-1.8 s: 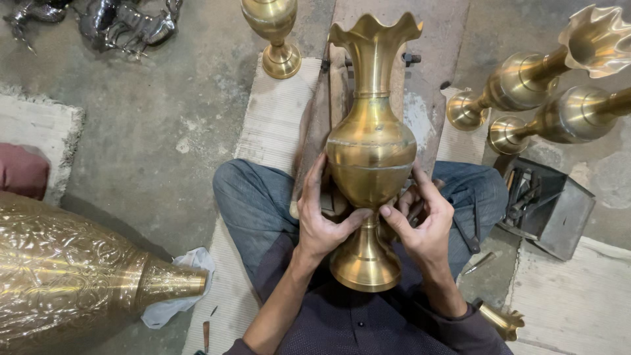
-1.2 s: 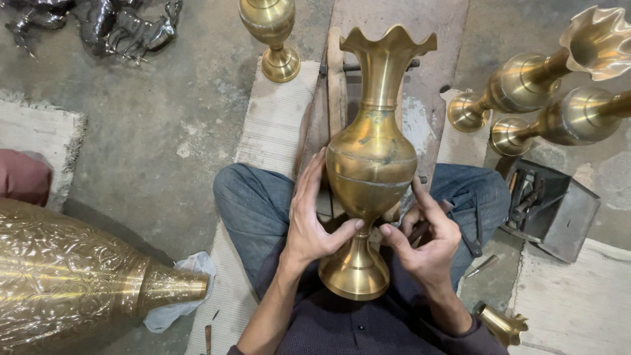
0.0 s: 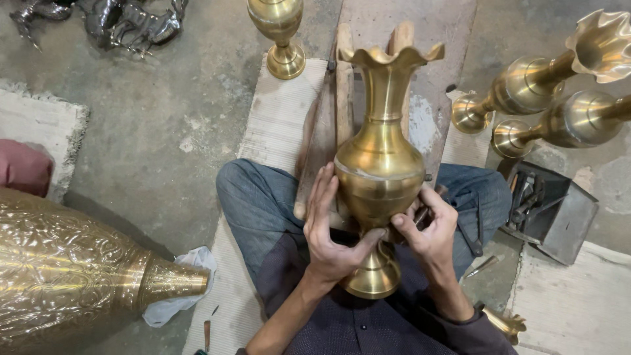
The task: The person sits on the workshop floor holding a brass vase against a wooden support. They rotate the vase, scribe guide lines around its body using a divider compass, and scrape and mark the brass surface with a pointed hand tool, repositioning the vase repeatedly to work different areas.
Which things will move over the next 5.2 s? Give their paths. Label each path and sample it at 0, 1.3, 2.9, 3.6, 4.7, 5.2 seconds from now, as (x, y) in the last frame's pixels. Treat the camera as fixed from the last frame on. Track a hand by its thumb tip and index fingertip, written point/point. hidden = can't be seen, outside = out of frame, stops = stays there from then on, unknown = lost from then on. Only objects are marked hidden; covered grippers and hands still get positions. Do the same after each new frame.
brass vase with fluted rim: (380, 173) (383, 181) (389, 219) hidden outside (617, 151)
pointed scribing tool with dark handle: (426, 205) (437, 220) (462, 213) hidden hidden hidden
left hand: (381, 229)/(333, 176) (392, 233)/(330, 171) (376, 252)/(341, 201) (377, 233)/(358, 185) (337, 199)/(338, 193) (352, 201)/(351, 197)
right hand: (393, 214)/(403, 193) (395, 227)/(420, 186) (438, 220)/(442, 183) unknown

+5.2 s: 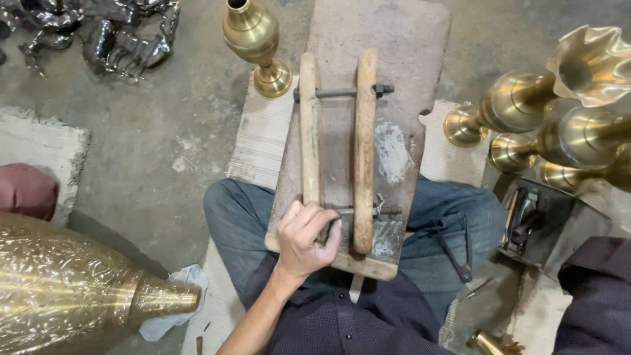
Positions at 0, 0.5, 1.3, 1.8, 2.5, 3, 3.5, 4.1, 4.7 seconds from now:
brass vase with fluted rim: outside (604, 177) stops
brass vase with short threaded neck: (250, 33) (250, 33) (257, 44) (171, 79) (340, 200) (340, 215) (340, 215) (337, 217) (333, 219)
pointed scribing tool with dark handle: hidden hidden (508, 260) (489, 247) (431, 260) (433, 240) (420, 209) (423, 205) (421, 211)
left hand: (337, 221)/(334, 218) (278, 128)/(269, 123) (285, 62)/(265, 53) (244, 141)/(243, 141) (360, 249)/(341, 233) (364, 249)/(298, 191) (377, 247)/(306, 198) (384, 255)/(306, 204) (383, 257)/(303, 205)

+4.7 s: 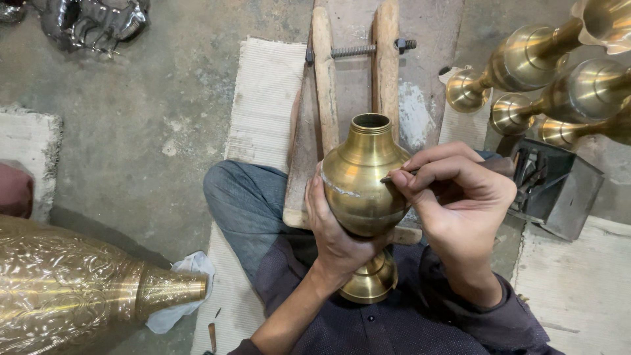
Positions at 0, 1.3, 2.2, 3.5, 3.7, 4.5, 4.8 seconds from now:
brass vase with short threaded neck: (367, 184) (367, 180) (367, 171) (366, 158) (368, 155) (370, 149) (371, 146)
pointed scribing tool with dark handle: (446, 173) (449, 174) (448, 165) (445, 161) (445, 162) (448, 159) (450, 160)
left hand: (397, 226)/(316, 178) (396, 220)/(311, 168) (396, 216)/(309, 159) (398, 207)/(307, 143) (401, 204)/(309, 139) (396, 209)/(311, 135) (395, 206)/(311, 134)
right hand: (399, 175)/(412, 184) (399, 173)/(415, 187) (396, 165)/(412, 182) (393, 159)/(407, 175) (392, 156)/(405, 176) (394, 150)/(407, 169) (396, 151)/(412, 170)

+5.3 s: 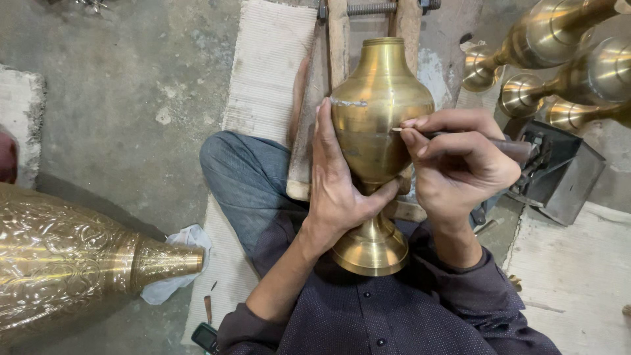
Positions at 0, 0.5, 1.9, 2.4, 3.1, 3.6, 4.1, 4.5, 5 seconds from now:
pointed scribing tool with dark handle: (463, 140) (463, 148) (463, 163) (459, 167) (456, 175) (453, 175) (452, 179) (451, 180) (450, 186)
right hand: (407, 130)/(423, 147) (404, 131)/(421, 151) (399, 146)/(417, 164) (398, 149)/(415, 170) (397, 157)/(414, 178) (397, 158)/(412, 182) (393, 160)/(410, 183) (391, 163)/(409, 188) (388, 172)/(406, 192)

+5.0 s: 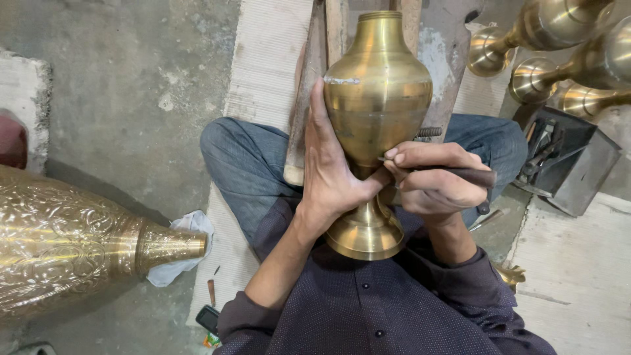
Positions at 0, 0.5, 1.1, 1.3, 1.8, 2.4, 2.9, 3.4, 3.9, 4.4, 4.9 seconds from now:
brass vase with short threaded neck: (378, 94) (373, 107) (366, 136) (361, 135) (365, 146) (378, 157) (376, 163) (379, 164) (379, 164) (381, 166) (393, 166)
pointed scribing tool with dark handle: (440, 169) (496, 170) (436, 232) (433, 229) (445, 228) stops
black divider compass: hidden hidden (469, 183) (469, 183) (465, 180) (509, 171) (524, 142) (516, 134) (509, 132) (481, 142) (442, 111)
left hand: (394, 170)/(310, 79) (383, 171)/(310, 87) (374, 186)/(313, 116) (379, 189)/(312, 112) (382, 190)/(326, 112) (406, 201)/(357, 147) (414, 204)/(411, 190) (414, 202)/(421, 186) (415, 200)/(422, 185) (419, 205)/(419, 190) (443, 205)/(437, 183)
right hand: (387, 159)/(406, 179) (431, 168)/(446, 177) (424, 234)/(429, 226) (417, 239)/(423, 228) (445, 197)/(475, 182) (513, 187)/(519, 157) (489, 204)/(496, 137) (486, 201)/(477, 133) (484, 201)/(472, 132) (492, 210)/(448, 142) (492, 151)/(416, 149)

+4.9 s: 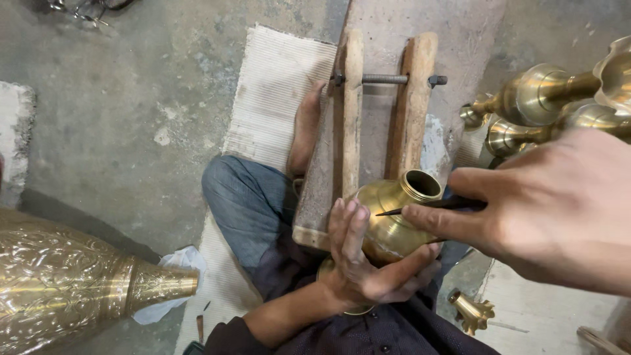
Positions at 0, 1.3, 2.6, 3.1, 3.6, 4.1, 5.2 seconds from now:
brass vase with short threaded neck: (390, 222) (403, 234) (390, 228) (380, 221) (376, 218) (374, 220) (381, 223)
black divider compass: (449, 209) (429, 209) (458, 228) (439, 246) (467, 272) (444, 245) (450, 156)
left hand: (433, 261)/(431, 246) (448, 275)/(447, 261) (425, 268)/(371, 254) (409, 254)/(360, 229) (398, 254)/(359, 211) (390, 260)/(364, 185) (402, 195)/(403, 179)
right hand: (480, 223)/(412, 211) (460, 219)/(407, 207) (473, 260)/(431, 192) (490, 234)/(410, 207) (441, 298)/(439, 242) (448, 230)/(453, 220) (426, 189)/(429, 155)

